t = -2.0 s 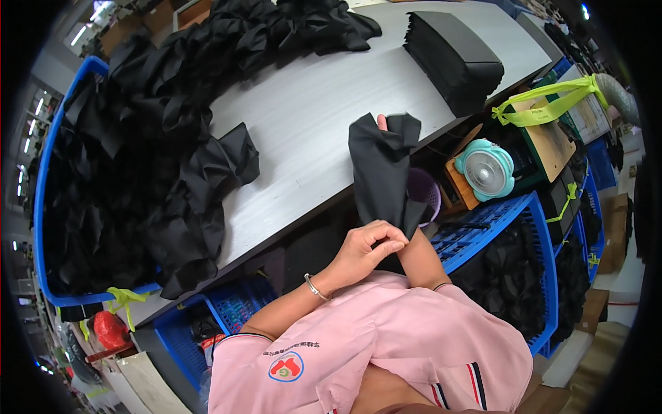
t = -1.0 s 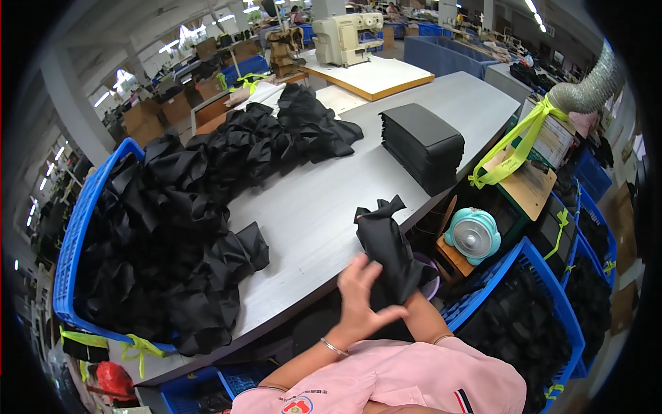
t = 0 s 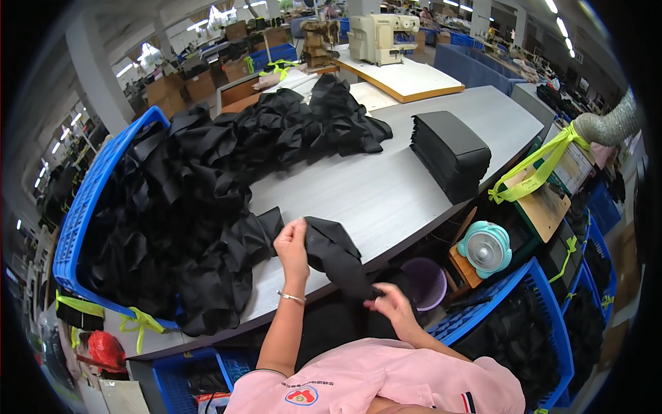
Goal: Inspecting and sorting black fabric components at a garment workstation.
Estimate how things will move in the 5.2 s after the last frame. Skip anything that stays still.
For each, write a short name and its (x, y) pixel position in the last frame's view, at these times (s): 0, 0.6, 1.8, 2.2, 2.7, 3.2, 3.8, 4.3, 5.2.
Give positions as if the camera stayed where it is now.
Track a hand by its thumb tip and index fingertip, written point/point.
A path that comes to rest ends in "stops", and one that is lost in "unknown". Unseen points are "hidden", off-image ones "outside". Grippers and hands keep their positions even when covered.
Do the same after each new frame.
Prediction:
black fabric sleeve with strap loop: (336, 257) (352, 285) (379, 300) (324, 292) (335, 293) (341, 298) (345, 266) (337, 279) (347, 223)
left hand: (305, 222)/(312, 225) (324, 245)/(333, 254) (380, 269)/(388, 260) (329, 236)/(337, 223) (326, 265)/(342, 256) (334, 230)/(355, 213) (339, 272)/(340, 243) (339, 279)/(339, 262) (319, 249)/(311, 239)
right hand: (377, 302)/(377, 285) (378, 274)/(374, 266) (309, 313)/(317, 323) (351, 302)/(344, 307) (364, 267)/(372, 253) (385, 269)/(377, 275) (390, 262)/(402, 241) (375, 262)/(376, 261) (331, 258)/(339, 242)

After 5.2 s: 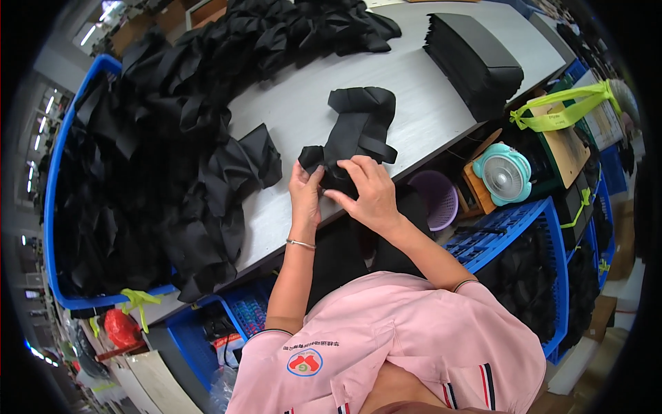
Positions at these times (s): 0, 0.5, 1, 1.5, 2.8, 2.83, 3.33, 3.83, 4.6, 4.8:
black fabric sleeve with strap loop: (355, 137) (340, 136) (320, 126) stops
flat black insert panel: hidden hidden hidden hidden hidden hidden hidden (449, 51) (413, 178) (413, 210)
stack of black panels: (474, 62) (474, 62) (474, 62) (471, 62) (439, 74) (438, 73) (438, 75) (444, 84) stops
left hand: (320, 170)/(309, 157) (361, 192)/(353, 169) (307, 175)/(286, 164) (312, 177)/(300, 169) (314, 177)/(306, 170) (314, 177)/(306, 170) (314, 178)/(306, 172) (314, 175)/(307, 169) (395, 209)/(419, 215) (405, 210)/(428, 207)
right hand: (337, 185)/(346, 164) (358, 173)/(358, 167) (447, 119)/(456, 115) (467, 114)/(468, 116) (438, 135)/(432, 120) (436, 132)/(428, 114) (455, 155)/(455, 158) (459, 81)/(466, 72) (408, 233)/(411, 227) (415, 254)/(415, 245)

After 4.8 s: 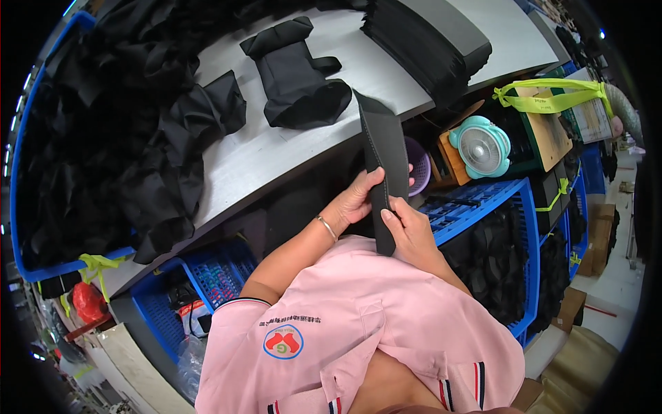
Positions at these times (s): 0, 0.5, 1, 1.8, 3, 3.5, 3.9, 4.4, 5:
black fabric sleeve with strap loop: (293, 76) (293, 76) (296, 67) (299, 60) (340, 95) (364, 95) (368, 102) (359, 101) (360, 104)
flat black insert panel: (386, 166) (359, 148) (337, 160) (332, 119) hidden (367, 163) (370, 165) stops
left hand: (376, 164)/(401, 165) (375, 168)/(372, 157) (284, 122)/(280, 113) (310, 125)/(305, 104) (359, 179)/(375, 157) (350, 163)/(332, 128) (343, 176)/(343, 172) (340, 166)/(344, 144) (343, 172)/(350, 143)
right hand: (386, 212)/(387, 203) (374, 191)/(376, 177) (365, 186)/(355, 171) (354, 149)/(355, 120) (350, 158)/(350, 150) (384, 119)/(369, 108) (393, 124)/(377, 115) (387, 129)/(372, 120) (383, 131)/(367, 123)

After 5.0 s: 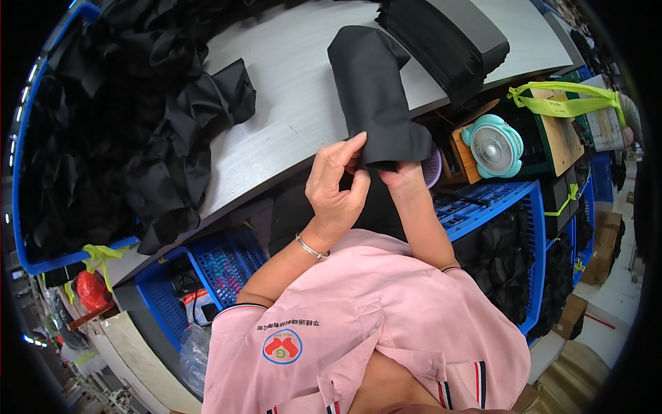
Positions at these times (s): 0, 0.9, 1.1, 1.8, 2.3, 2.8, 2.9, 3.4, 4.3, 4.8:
black fabric sleeve with strap loop: (374, 97) (369, 87) (352, 88) (335, 77) (345, 75) (340, 73) (348, 68) (332, 84) (342, 118) (359, 149)
left hand: (355, 167)/(364, 137) (320, 154)/(320, 138) (326, 164)/(333, 162) (350, 153)/(357, 151) (317, 143)/(306, 132) (347, 147)/(344, 141) (357, 122)/(361, 110) (336, 131)/(342, 124) (344, 101)/(330, 62) (349, 143)/(306, 104)
right hand: (398, 126)/(381, 116) (366, 123)/(367, 109) (354, 142)/(346, 135) (333, 130)/(332, 116) (325, 113)/(330, 103) (320, 120)/(326, 115) (318, 121)/(323, 105) (324, 133)/(319, 124) (369, 174)/(367, 167) (389, 143)/(382, 145)

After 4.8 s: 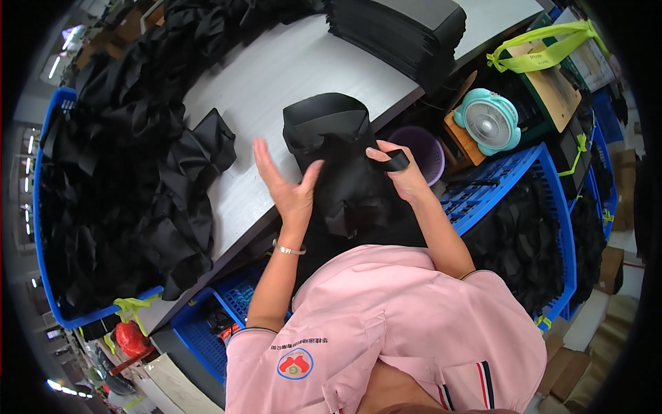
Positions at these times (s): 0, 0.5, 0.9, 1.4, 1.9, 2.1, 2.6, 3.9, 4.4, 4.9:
black fabric sleeve with strap loop: (341, 166) (349, 182) (484, 184) hidden hidden hidden hidden hidden hidden hidden
stack of black panels: (400, 33) (400, 33) (400, 33) (400, 33) (389, 16) (394, 9) (403, 18) stops
black fabric sleeve with strap loop: (203, 150) (203, 150) (203, 150) (203, 150) (203, 150) (203, 150) (208, 158) (330, 179) (383, 192) (401, 131)
left hand: (326, 164)/(275, 138) (302, 168)/(319, 156) (381, 178)/(382, 161) (315, 188)/(318, 177) (253, 198)/(243, 189) (226, 160)/(211, 154) (241, 148)/(237, 146) (371, 234)/(370, 229) (356, 202)/(334, 174) (363, 135)/(336, 121)
right hand: (368, 152)/(364, 154) (390, 186)/(376, 168) (488, 214)/(488, 203) (502, 139)/(534, 127) (407, 22)/outside (399, 13)/outside (352, 98)/(340, 76) (306, 149)/(300, 138) (340, 112)/(328, 107) (361, 83)/(356, 81)

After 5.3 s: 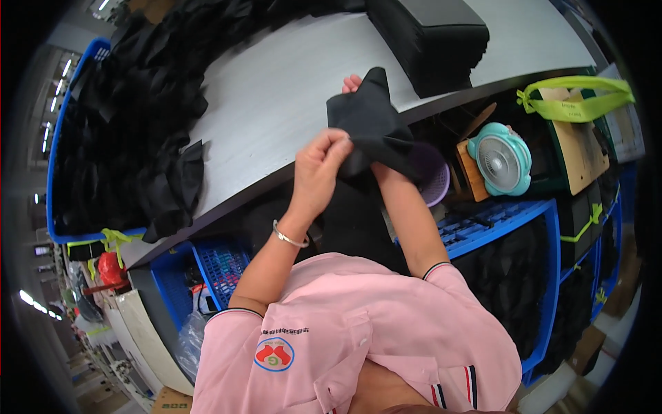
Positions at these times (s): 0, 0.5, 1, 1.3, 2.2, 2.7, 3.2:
black fabric sleeve with strap loop: (372, 124) (318, 238) (322, 178) (329, 183) (291, 209) (294, 231) (293, 211)
left hand: (346, 141)/(349, 142) (240, 79)/(248, 80) (279, 152)/(296, 149) (280, 156)/(297, 148) (295, 187)/(298, 185) (290, 213)/(310, 213) (274, 176)/(287, 152)
right hand: (344, 90)/(349, 81) (358, 246)/(349, 242) (374, 210)/(357, 203) (375, 208)/(365, 205) (313, 192)/(313, 171) (309, 180)/(309, 194) (282, 215)/(286, 224)

